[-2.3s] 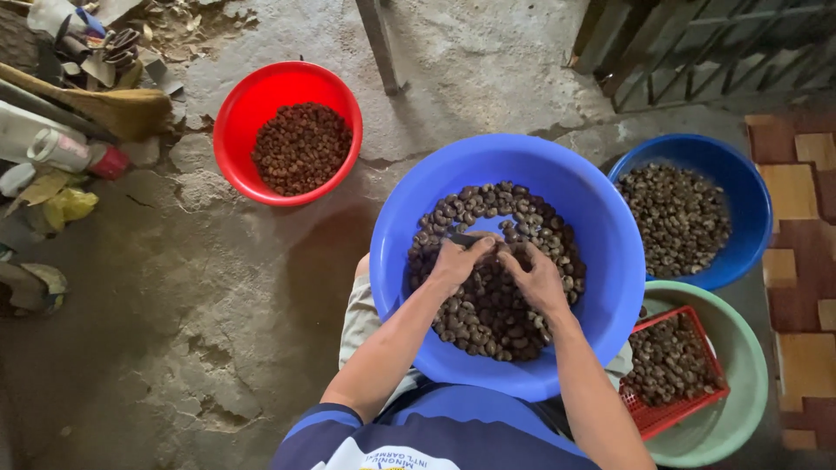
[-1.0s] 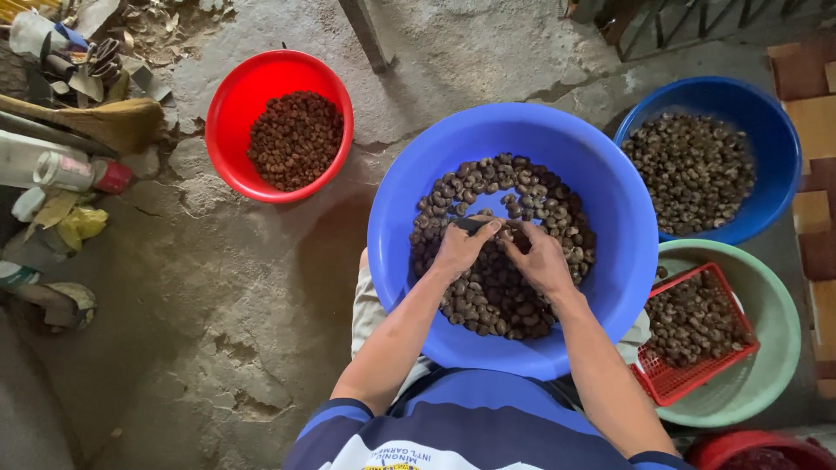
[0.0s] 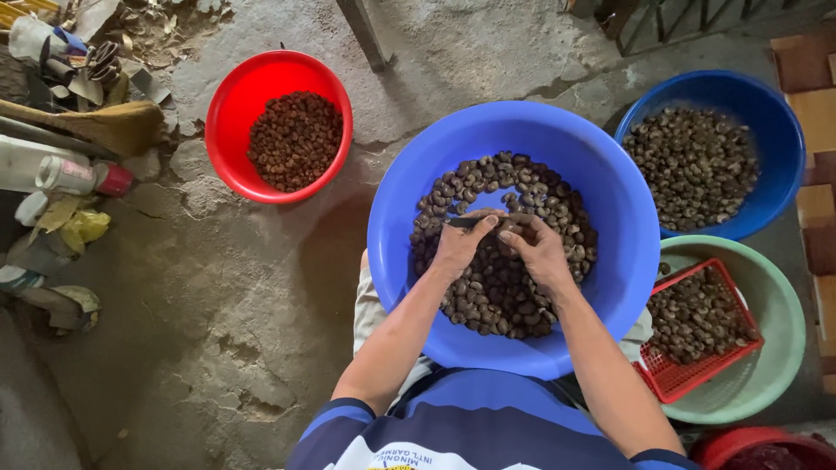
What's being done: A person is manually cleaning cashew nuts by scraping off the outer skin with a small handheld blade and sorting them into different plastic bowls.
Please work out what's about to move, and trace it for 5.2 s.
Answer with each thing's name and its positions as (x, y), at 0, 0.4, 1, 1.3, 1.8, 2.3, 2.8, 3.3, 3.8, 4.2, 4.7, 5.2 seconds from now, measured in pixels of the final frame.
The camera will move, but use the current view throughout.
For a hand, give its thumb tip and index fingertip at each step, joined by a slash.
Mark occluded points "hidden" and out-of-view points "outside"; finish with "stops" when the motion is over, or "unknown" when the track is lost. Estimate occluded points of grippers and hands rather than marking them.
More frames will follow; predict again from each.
small dark blade: (469, 222) (469, 226) (477, 224) (476, 227) (464, 217) (435, 212) (420, 211) (432, 207) (467, 220) stops
brown cashew nut: (504, 226) (511, 223) (521, 221) (518, 223) (658, 247) hidden hidden hidden hidden hidden hidden hidden
left hand: (495, 216)/(503, 210) (501, 219)/(501, 215) (501, 224)/(508, 217) (500, 226)/(505, 220) (485, 211)/(484, 208) (448, 201)/(450, 196) (429, 198)/(432, 188) (442, 199)/(448, 194) (492, 213)/(500, 209) (502, 220)/(495, 207) (496, 217)/(507, 212) (493, 216)/(504, 211)
right hand: (503, 233)/(508, 219) (505, 232)/(518, 218) (520, 225)/(524, 212) (515, 228)/(518, 215) (636, 242)/(662, 234) (736, 324)/(756, 320) (473, 216)/(470, 188) (474, 240)/(467, 230) (508, 222)/(506, 218) (498, 224)/(501, 215) (509, 226)/(514, 210) (509, 227)/(512, 212)

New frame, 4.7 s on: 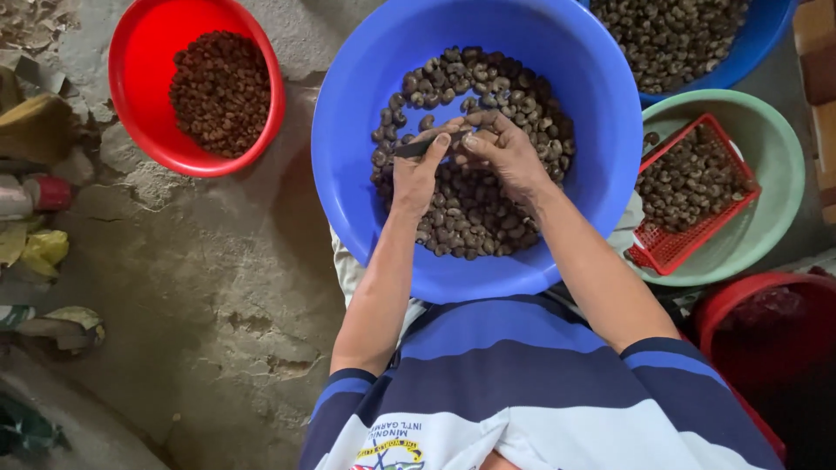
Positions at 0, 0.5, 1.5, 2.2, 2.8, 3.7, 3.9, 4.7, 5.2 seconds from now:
small dark blade: (419, 148) (418, 149) (433, 151) (428, 151) (405, 145) (366, 146) (352, 147) (379, 138) (411, 144)
brown cashew nut: (465, 134) (467, 133) (471, 144) (465, 141) (484, 131) hidden hidden hidden hidden
left hand: (447, 133)/(458, 123) (444, 133)/(455, 123) (455, 142)/(465, 129) (455, 138)/(457, 131) (429, 129)/(434, 121) (371, 128)/(376, 123) (353, 128)/(356, 111) (399, 122)/(405, 112) (436, 129)/(442, 120)
right hand: (465, 139)/(468, 119) (465, 140)/(466, 122) (465, 148)/(468, 128) (459, 147)/(469, 132) (485, 130)/(491, 109) (725, 116)/(740, 93) (589, 91)/(579, 74) (437, 149)/(439, 129) (452, 136)/(453, 121)

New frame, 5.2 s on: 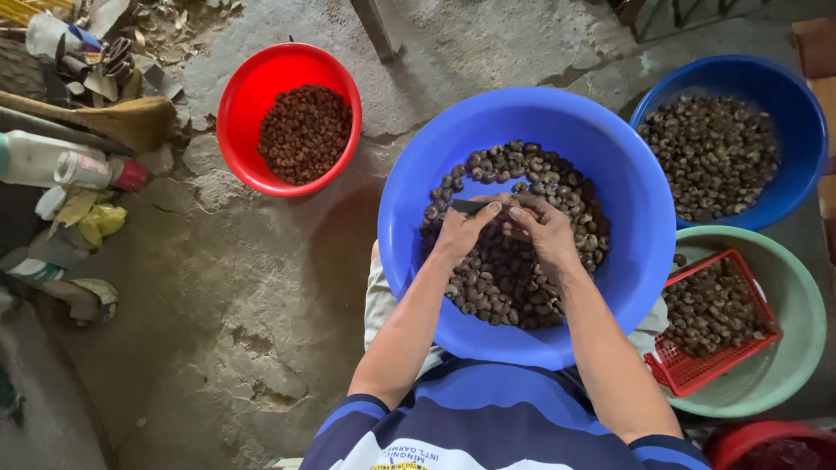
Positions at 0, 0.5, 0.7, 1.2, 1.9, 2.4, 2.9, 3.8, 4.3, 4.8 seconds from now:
small dark blade: (474, 208) (472, 206) (472, 206) (476, 210) (477, 209) (463, 202) (445, 201) (450, 194) (481, 209) (481, 211)
brown cashew nut: (511, 205) (510, 205) (512, 207) (511, 210) (516, 210) (636, 222) hidden hidden hidden hidden
left hand: (500, 201)/(505, 195) (498, 200)/(505, 195) (498, 202)/(503, 197) (501, 204)/(508, 200) (505, 204)/(510, 199) (484, 197)/(485, 191) (469, 194)/(467, 183) (469, 188)/(470, 176) (511, 207)/(514, 199) (509, 204)/(514, 198)
right hand: (511, 209)/(513, 198) (510, 212)/(514, 196) (505, 217)/(512, 197) (509, 212)/(508, 206) (524, 209)/(509, 211) (629, 228)/(629, 215) (752, 302)/(760, 296) (485, 218)/(483, 209) (522, 204)/(515, 205) (521, 208)/(523, 201)

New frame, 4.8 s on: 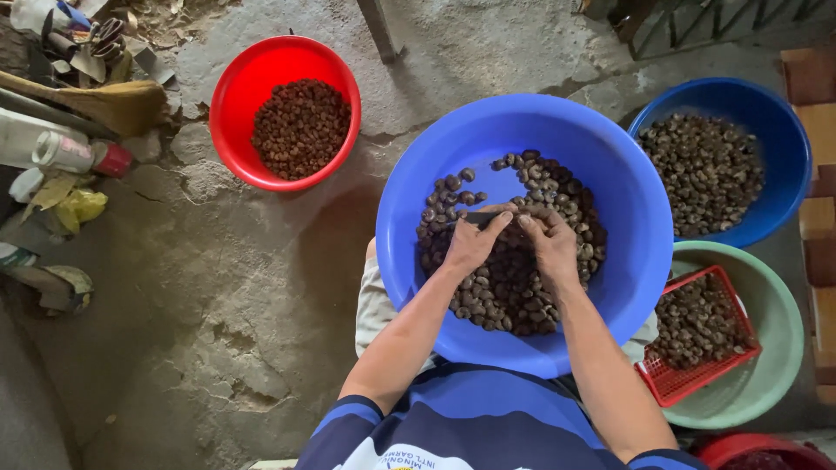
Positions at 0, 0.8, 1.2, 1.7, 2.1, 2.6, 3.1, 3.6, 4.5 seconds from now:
brown cashew nut: (520, 215) (517, 217) (513, 220) (520, 218) (522, 213) (525, 217) (547, 221) hidden hidden
right hand: (523, 216)/(524, 209) (516, 218)/(527, 214) (514, 222)/(527, 216) (518, 221)/(531, 225) (522, 217)/(523, 227) (519, 222)/(514, 225) (545, 224)/(540, 221) (726, 303)/(747, 301) (530, 227)/(535, 223)

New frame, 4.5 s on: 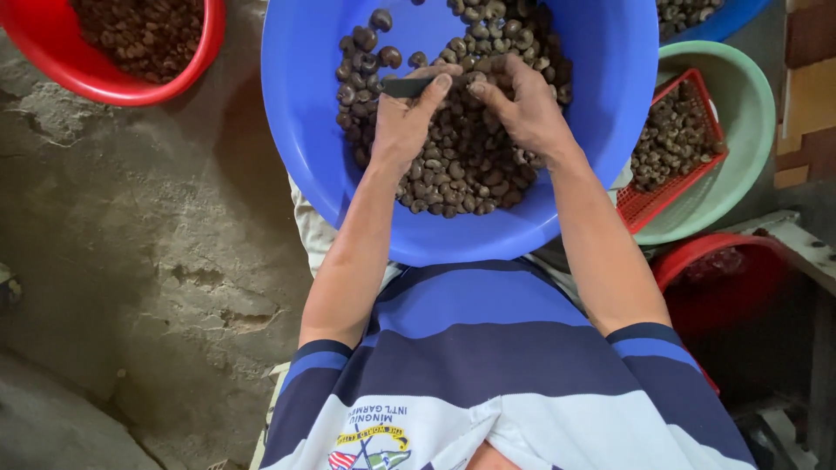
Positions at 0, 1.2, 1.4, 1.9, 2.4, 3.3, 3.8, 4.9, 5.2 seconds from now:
brown cashew nut: (474, 82) (466, 83) (466, 82) (484, 70) (489, 65) (553, 47) hidden hidden hidden
right hand: (472, 83)/(479, 74) (461, 95)/(468, 75) (466, 87)/(466, 74) (480, 79)/(465, 82) (486, 73)/(464, 81) (557, 48)/(546, 39) (726, 119)/(732, 109) (463, 94)/(461, 71) (464, 90)/(460, 62)

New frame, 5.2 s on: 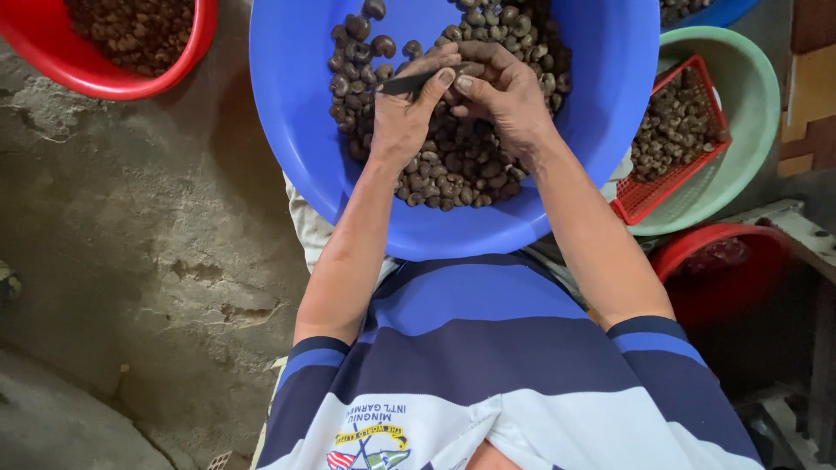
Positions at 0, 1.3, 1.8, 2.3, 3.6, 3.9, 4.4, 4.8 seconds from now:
right hand: (459, 80)/(456, 51) (457, 80)/(464, 52) (459, 79)/(473, 52) (459, 77)/(479, 56) (459, 85)/(463, 57) stops

